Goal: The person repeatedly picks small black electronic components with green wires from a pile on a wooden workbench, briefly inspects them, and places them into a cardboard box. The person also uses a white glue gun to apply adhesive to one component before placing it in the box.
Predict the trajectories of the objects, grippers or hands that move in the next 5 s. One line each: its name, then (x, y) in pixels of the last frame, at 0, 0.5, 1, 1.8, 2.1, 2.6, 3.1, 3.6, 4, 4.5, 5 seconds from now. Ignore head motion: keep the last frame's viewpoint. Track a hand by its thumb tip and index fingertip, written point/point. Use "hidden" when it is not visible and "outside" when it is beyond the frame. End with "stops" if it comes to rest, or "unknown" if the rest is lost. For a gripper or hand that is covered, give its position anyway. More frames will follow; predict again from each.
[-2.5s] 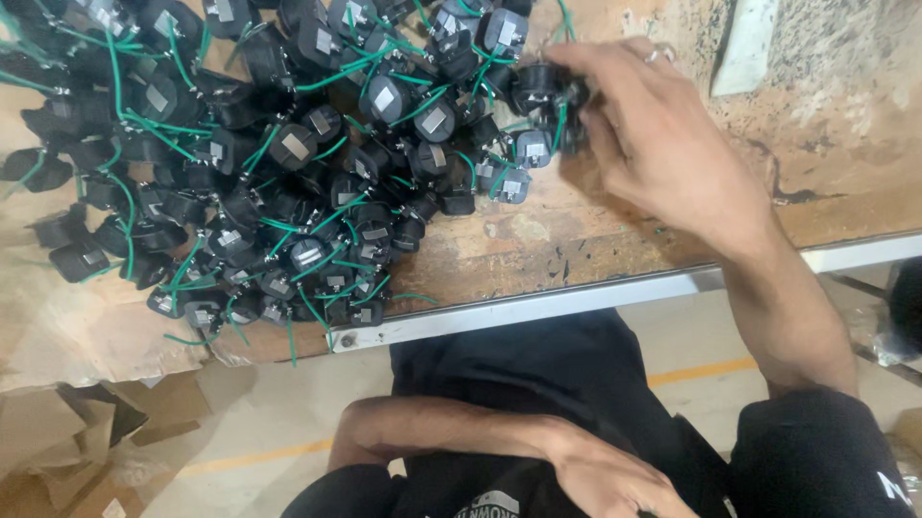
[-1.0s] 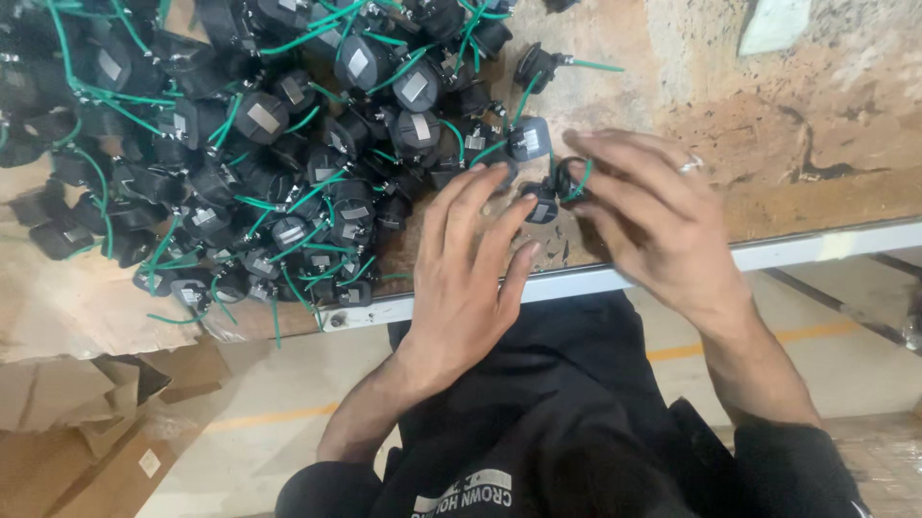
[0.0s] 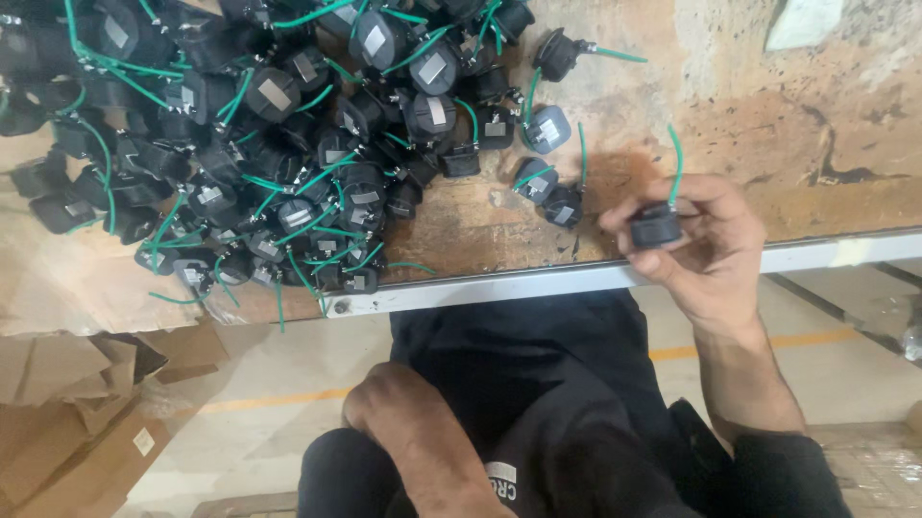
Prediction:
black component with green wire: (655, 226) (666, 235) (676, 245) (663, 244) (652, 266) (650, 286) (651, 250) (650, 255) (708, 284) (649, 266) (665, 246)
black component with green wire: (562, 207) (566, 208) (638, 246) (614, 250) (618, 285) (636, 329) (657, 251) (657, 255) hidden hidden hidden
black component with green wire: (536, 180) (536, 180) (536, 180) (536, 180) (536, 180) (536, 180) (561, 218) (598, 250) (677, 286) hidden hidden
black component with green wire: (546, 128) (546, 128) (546, 128) (546, 128) (546, 128) (546, 128) (546, 128) (546, 128) (573, 135) (601, 251) (633, 239)
black component with green wire: (556, 55) (556, 55) (556, 55) (556, 55) (556, 55) (556, 55) (556, 55) (556, 55) (556, 55) (556, 55) (597, 125)
right hand: (630, 259)/(655, 201) (555, 234)/(570, 196) (660, 268)/(661, 213) (603, 275)/(629, 214) (618, 301)/(614, 220) (657, 352)/(612, 280) (584, 267)/(608, 235) (586, 281)/(614, 233) (696, 338)/(681, 265) (583, 275)/(610, 226) (622, 268)/(635, 217)

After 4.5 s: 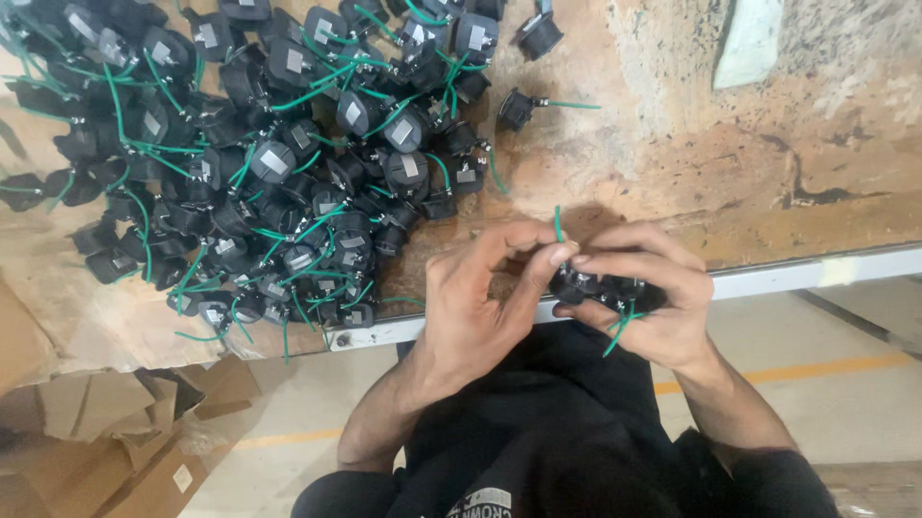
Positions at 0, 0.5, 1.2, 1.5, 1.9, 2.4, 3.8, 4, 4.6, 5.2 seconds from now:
black component with green wire: (631, 294) (646, 274) (644, 279) (646, 296) (760, 223) hidden hidden hidden hidden hidden
black component with green wire: (572, 282) (609, 268) hidden hidden hidden hidden hidden hidden hidden hidden
black component with green wire: (516, 109) (555, 168) (617, 263) (646, 272) (755, 219) (908, 149) (536, 196) (543, 24) outside hidden
black component with green wire: (539, 36) (539, 36) (539, 36) (539, 36) (539, 36) (539, 36) (539, 36) (539, 36) (539, 36) outside
left hand: (559, 253)/(550, 235) (516, 185)/(512, 91) (597, 293)/(603, 234) (583, 301)/(577, 273) (566, 310)/(564, 306) (581, 306)/(581, 300) (587, 310)/(584, 305) (588, 305)/(585, 300) (578, 307)/(577, 297) (583, 315)/(580, 308)
right hand: (571, 305)/(589, 257) (606, 296)/(616, 247) (608, 298)/(629, 239) (639, 308)/(634, 250) (705, 227)/(735, 204) (814, 120)/(848, 80) (556, 211)/(539, 161) (557, 68)/outside outside (473, 32)/outside

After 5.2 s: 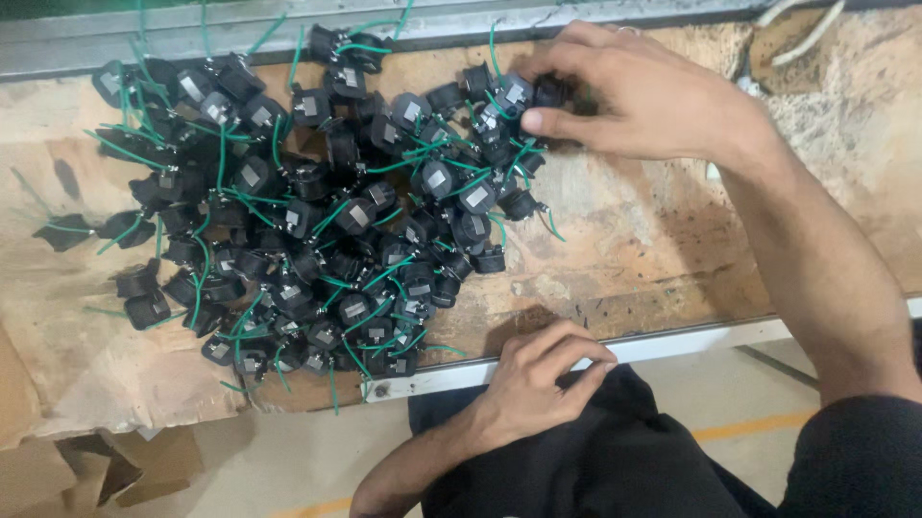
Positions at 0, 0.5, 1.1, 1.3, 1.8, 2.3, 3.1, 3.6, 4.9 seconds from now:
black component with green wire: (579, 98) (634, 256) (635, 268) (696, 289) (681, 302) (667, 314) (669, 322) (670, 318) (655, 337)
black component with green wire: hidden (591, 277) (591, 277) (591, 277) (591, 281) (635, 317) hidden hidden hidden
black component with green wire: hidden (578, 312) (579, 318) (576, 329) (554, 333) (577, 340) (636, 323) hidden hidden
black component with green wire: hidden (542, 243) (542, 243) (542, 243) (542, 243) (542, 243) (542, 243) (599, 294) hidden
black component with green wire: hidden (490, 267) (490, 267) (490, 267) (490, 267) (490, 267) (490, 267) (490, 267) (605, 332)
left hand: (606, 366)/(605, 359) (586, 363)/(583, 355) (568, 341)/(579, 293) (565, 348)/(577, 305) (561, 349)/(543, 312) (597, 366)/(568, 309) (560, 298)/(553, 260) (560, 327)/(599, 295) (586, 356)/(588, 314)
right hand: (532, 127)/(535, 75) (693, 272)/(712, 232) (623, 285)/(642, 251) (683, 321)/(686, 276) (584, 308)/(586, 263) (612, 345)/(623, 290) (634, 354)/(631, 308) (620, 347)/(630, 309) (599, 360)/(608, 320)

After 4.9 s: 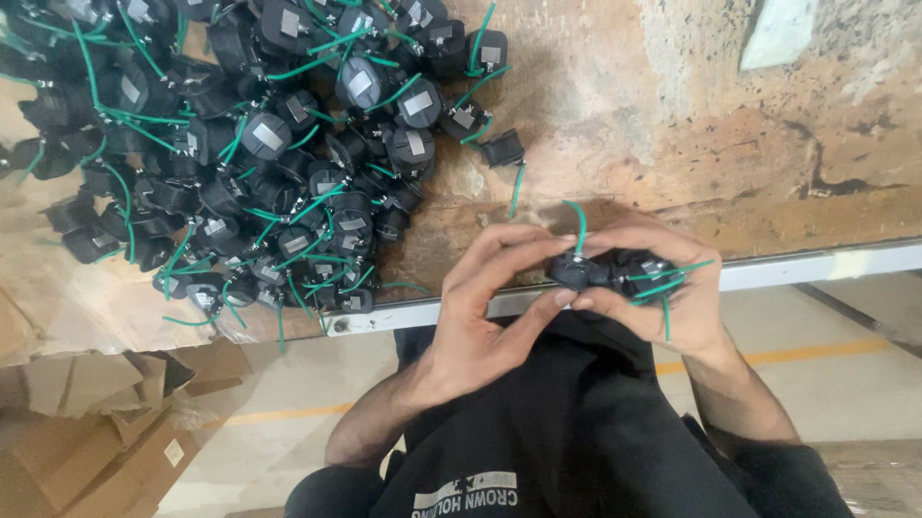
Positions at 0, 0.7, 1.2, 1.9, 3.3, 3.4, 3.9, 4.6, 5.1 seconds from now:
black component with green wire: (644, 275) (652, 274) (630, 262) (634, 271) (612, 259) (611, 258) (605, 252) (611, 242) (603, 245)
black component with green wire: (576, 270) (609, 289) hidden hidden hidden hidden hidden hidden hidden
black component with green wire: (501, 148) (505, 205) (578, 263) (583, 268) (494, 217) (497, 219) (514, 274) (562, 258) (555, 270)
black component with green wire: (461, 118) (461, 118) (461, 118) (461, 118) (461, 118) (461, 118) (461, 118) (463, 115) (539, 241)
left hand: (560, 294)/(561, 247) (501, 243)/(508, 174) (604, 291)/(554, 257) (584, 297)/(577, 244) (517, 246)/(491, 184) (521, 245)/(505, 184) (557, 262)/(543, 210) (483, 163)/(468, 126) (451, 190)/(465, 182)
right hand: (583, 296)/(597, 251) (614, 311)/(635, 273) (587, 294)/(605, 237) (580, 289)/(611, 238) (669, 243)/(601, 226) (668, 241)/(600, 225) (663, 232)/(595, 215) (671, 215)/(604, 206) (661, 221)/(587, 204)

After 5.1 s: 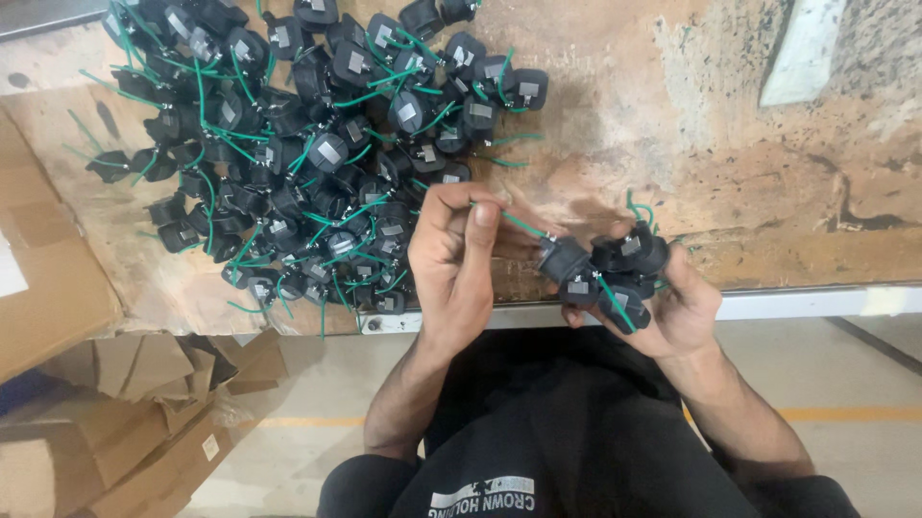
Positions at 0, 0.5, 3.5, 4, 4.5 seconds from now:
black component with green wire: (563, 259) (606, 256) hidden hidden hidden
left hand: (484, 207)/(497, 201) (500, 182)/(483, 117) unknown
right hand: (687, 248)/(614, 229) (696, 244)/(625, 230) (806, 242)/(829, 236) (804, 261)/(836, 249) (778, 278)/(816, 247)

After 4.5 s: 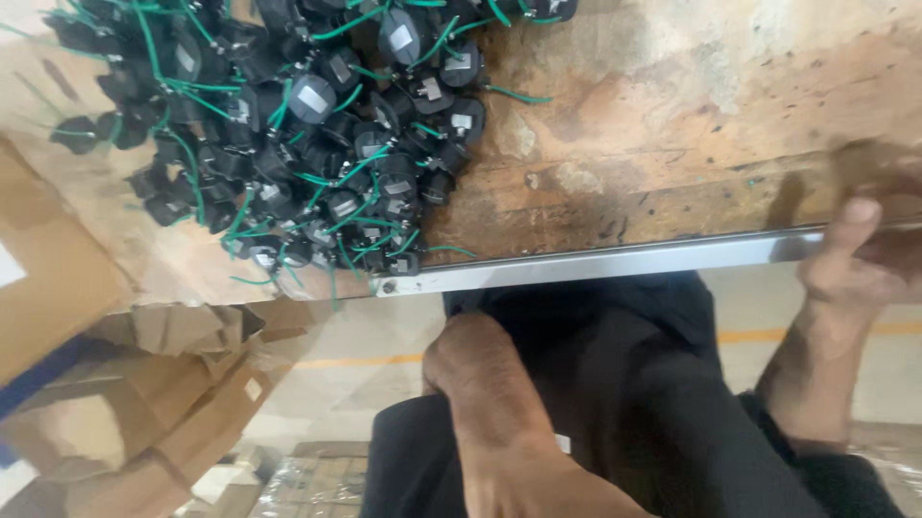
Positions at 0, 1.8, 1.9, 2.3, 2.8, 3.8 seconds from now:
black component with green wire: hidden (616, 131) (617, 131) (620, 147) (684, 160) (721, 187)
black component with green wire: hidden (558, 114) (558, 114) (558, 114) (558, 114) (624, 171)
right hand: (848, 199)/(902, 159) (631, 175)/(656, 58) (621, 173)/(666, 58) (613, 172)/(629, 118) (606, 170)/(627, 140) (613, 208)/(653, 143)

